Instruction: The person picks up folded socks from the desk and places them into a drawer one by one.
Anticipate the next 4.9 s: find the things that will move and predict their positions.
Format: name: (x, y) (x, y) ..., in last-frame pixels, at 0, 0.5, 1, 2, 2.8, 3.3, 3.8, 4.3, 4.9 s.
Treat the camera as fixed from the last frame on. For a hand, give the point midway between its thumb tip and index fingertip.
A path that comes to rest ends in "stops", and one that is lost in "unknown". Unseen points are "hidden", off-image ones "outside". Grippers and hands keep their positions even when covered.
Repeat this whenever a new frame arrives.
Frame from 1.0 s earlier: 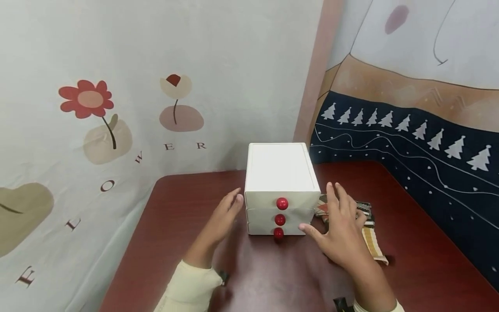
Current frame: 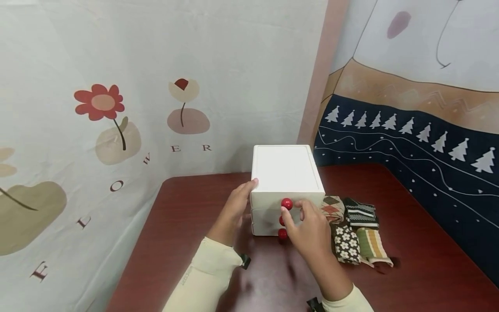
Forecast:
white drawer with red knob: (287, 200) (287, 201) (288, 210) (289, 226) stops
dark floral folded socks: (346, 244) (346, 244) (346, 244) (346, 244) (346, 244) (346, 244) (347, 247) (340, 244) (334, 243)
right hand: (283, 208) (281, 208) (282, 219) (282, 239) (290, 252) (320, 249) (339, 241) (334, 242) (328, 241)

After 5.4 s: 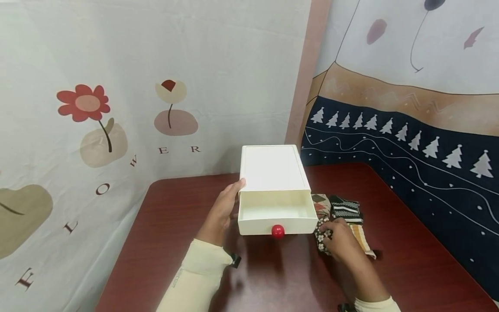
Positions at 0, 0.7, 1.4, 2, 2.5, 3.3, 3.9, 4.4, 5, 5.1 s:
dark floral folded socks: (324, 235) (334, 221) (336, 193) (295, 184) (259, 191) (252, 199) (251, 207) stops
right hand: (316, 237) (326, 224) (327, 200) (287, 191) (253, 195) (246, 206) (250, 214) stops

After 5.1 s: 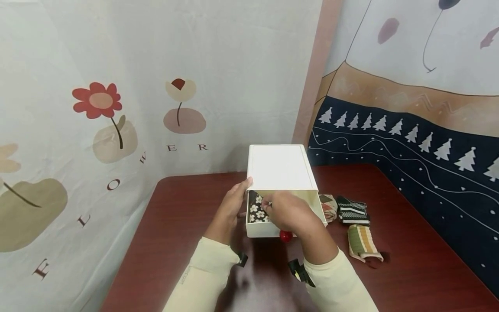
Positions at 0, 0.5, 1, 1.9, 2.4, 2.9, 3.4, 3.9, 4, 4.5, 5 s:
green, yellow and maroon striped folded socks: (363, 242) (363, 242) (363, 242) (363, 242) (369, 244) (365, 243) (362, 244) (359, 243) (359, 243) (355, 240) (352, 228)
right hand: (260, 211) (271, 211) (312, 209) (350, 222) (357, 234) (357, 241) (357, 247) (356, 246) (355, 245) (348, 238) (345, 229)

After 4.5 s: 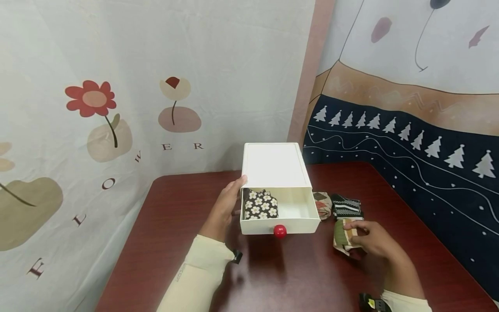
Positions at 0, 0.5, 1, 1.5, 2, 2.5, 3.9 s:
green, yellow and maroon striped folded socks: (346, 236) (343, 223) (342, 201) (318, 183) (298, 192) (290, 198) (284, 204)
right hand: (342, 235) (339, 226) (339, 205) (315, 187) (295, 197) (286, 204) (285, 208)

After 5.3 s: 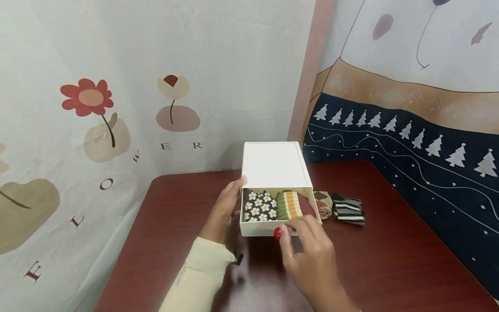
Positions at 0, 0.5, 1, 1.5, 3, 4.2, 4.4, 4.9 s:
white drawer with red knob: (278, 226) (278, 226) (281, 223) (279, 215) (278, 195) stops
right hand: (277, 227) (272, 237) (273, 237) (272, 226) (271, 206) (271, 203) (271, 210) (269, 219)

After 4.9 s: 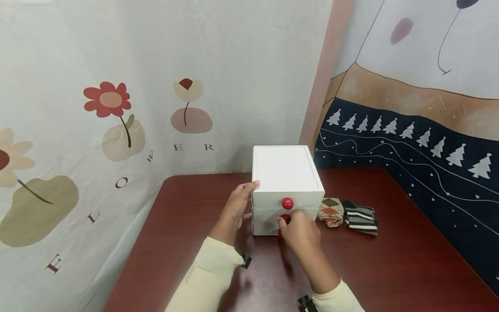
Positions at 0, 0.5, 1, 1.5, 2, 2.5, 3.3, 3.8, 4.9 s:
white drawer with red knob: (281, 215) (285, 218) (286, 227) (287, 237) (287, 244) stops
right hand: (278, 223) (278, 229) (279, 240) (280, 249) (280, 258) (280, 259) (303, 261) (327, 236) (323, 208)

